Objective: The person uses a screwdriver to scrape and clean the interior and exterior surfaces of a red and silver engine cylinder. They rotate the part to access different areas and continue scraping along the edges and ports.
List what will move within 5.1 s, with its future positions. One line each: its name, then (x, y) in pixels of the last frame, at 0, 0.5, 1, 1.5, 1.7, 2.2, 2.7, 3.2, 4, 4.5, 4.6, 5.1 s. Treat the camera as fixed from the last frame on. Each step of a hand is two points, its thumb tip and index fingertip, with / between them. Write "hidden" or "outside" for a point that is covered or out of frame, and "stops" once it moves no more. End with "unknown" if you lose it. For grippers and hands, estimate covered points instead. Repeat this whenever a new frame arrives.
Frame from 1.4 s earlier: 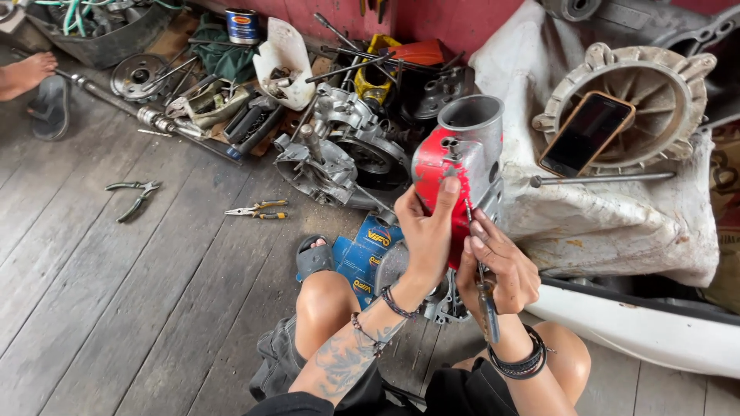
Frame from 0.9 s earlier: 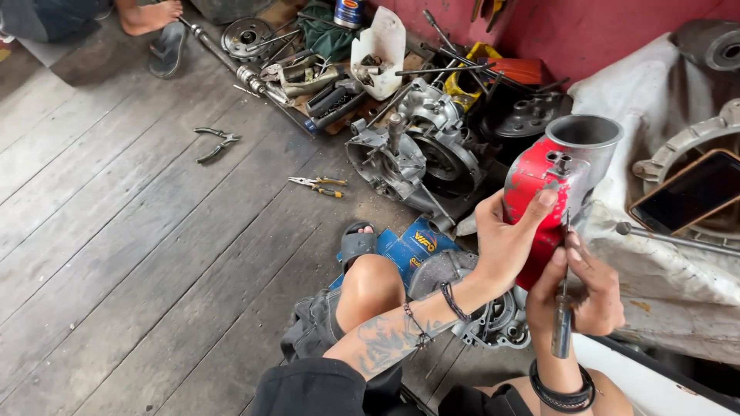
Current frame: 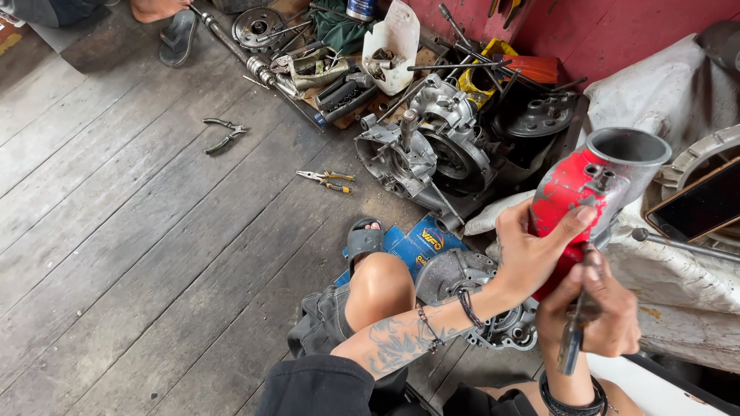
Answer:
red and silver engine casing: (592, 202) (593, 200) (601, 204) (604, 205) (600, 201) (573, 204) (583, 207) (590, 209) (576, 219) (601, 231) (610, 227) (603, 223)
screwdriver with dark translucent handle: (577, 312) (579, 311) (587, 313) (594, 316) (595, 313) (584, 327) (581, 326) (579, 321) (610, 325) (661, 348) (655, 340) (640, 320)
left hand: (587, 210)/(565, 236) (584, 206)/(558, 235) (603, 216)/(586, 234) (607, 217)/(593, 229) (601, 215)/(582, 225) (546, 201)/(526, 201) (556, 206)/(532, 233) (575, 218)/(538, 241) (545, 200)/(534, 225) (569, 207)/(539, 232) (578, 218)/(540, 237) (573, 212)/(532, 233)
right hand: (580, 267)/(592, 276) (576, 276)/(586, 282) (591, 272)/(600, 282) (595, 271)/(609, 283) (592, 270)/(607, 279) (570, 269)/(571, 278) (570, 279)/(567, 279) (577, 277)/(571, 282) (596, 280)/(603, 283) (700, 347)/(653, 314) (671, 315)/(656, 315) (632, 335)/(629, 290)

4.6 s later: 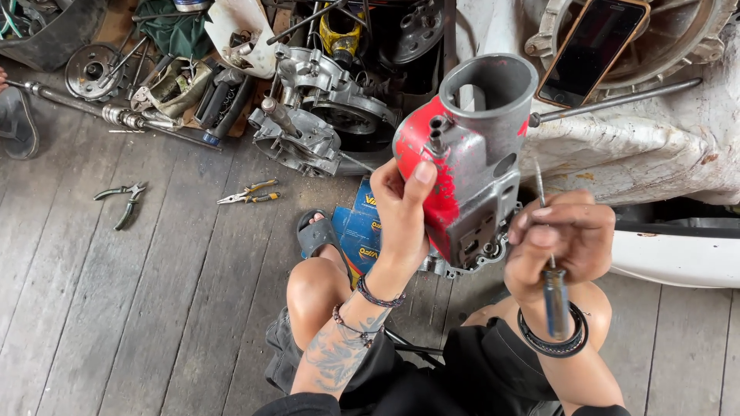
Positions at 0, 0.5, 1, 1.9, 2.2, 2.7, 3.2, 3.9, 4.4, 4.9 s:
red and silver engine casing: (467, 156) (463, 153) (440, 148) (414, 164) (416, 156) (412, 149) (385, 153) (479, 168) (506, 174) (505, 184)
screwdriver with dark translucent handle: (549, 252) (520, 248) (630, 163) hidden hidden hidden hidden hidden hidden hidden
flat metal scraper blade: hidden hidden hidden hidden hidden hidden hidden (537, 229) (598, 194) (580, 210)
left hand: (429, 165)/(414, 194) (427, 157)/(407, 192) (394, 147)/(395, 169) (322, 126)/(372, 112) (325, 118)/(362, 105) (338, 114)/(363, 96) (301, 131)/(360, 108) (475, 198)/(446, 207) (493, 201)/(458, 204) (491, 209)/(447, 220)
right hand: (551, 224)/(546, 223) (513, 272)/(505, 216) (582, 160)/(619, 146) (479, 208)/(479, 205) (474, 220)/(474, 217) (469, 232)/(469, 230) (467, 225)/(471, 225) (515, 274)/(526, 219) (525, 205)/(561, 195) (499, 260)/(545, 216)

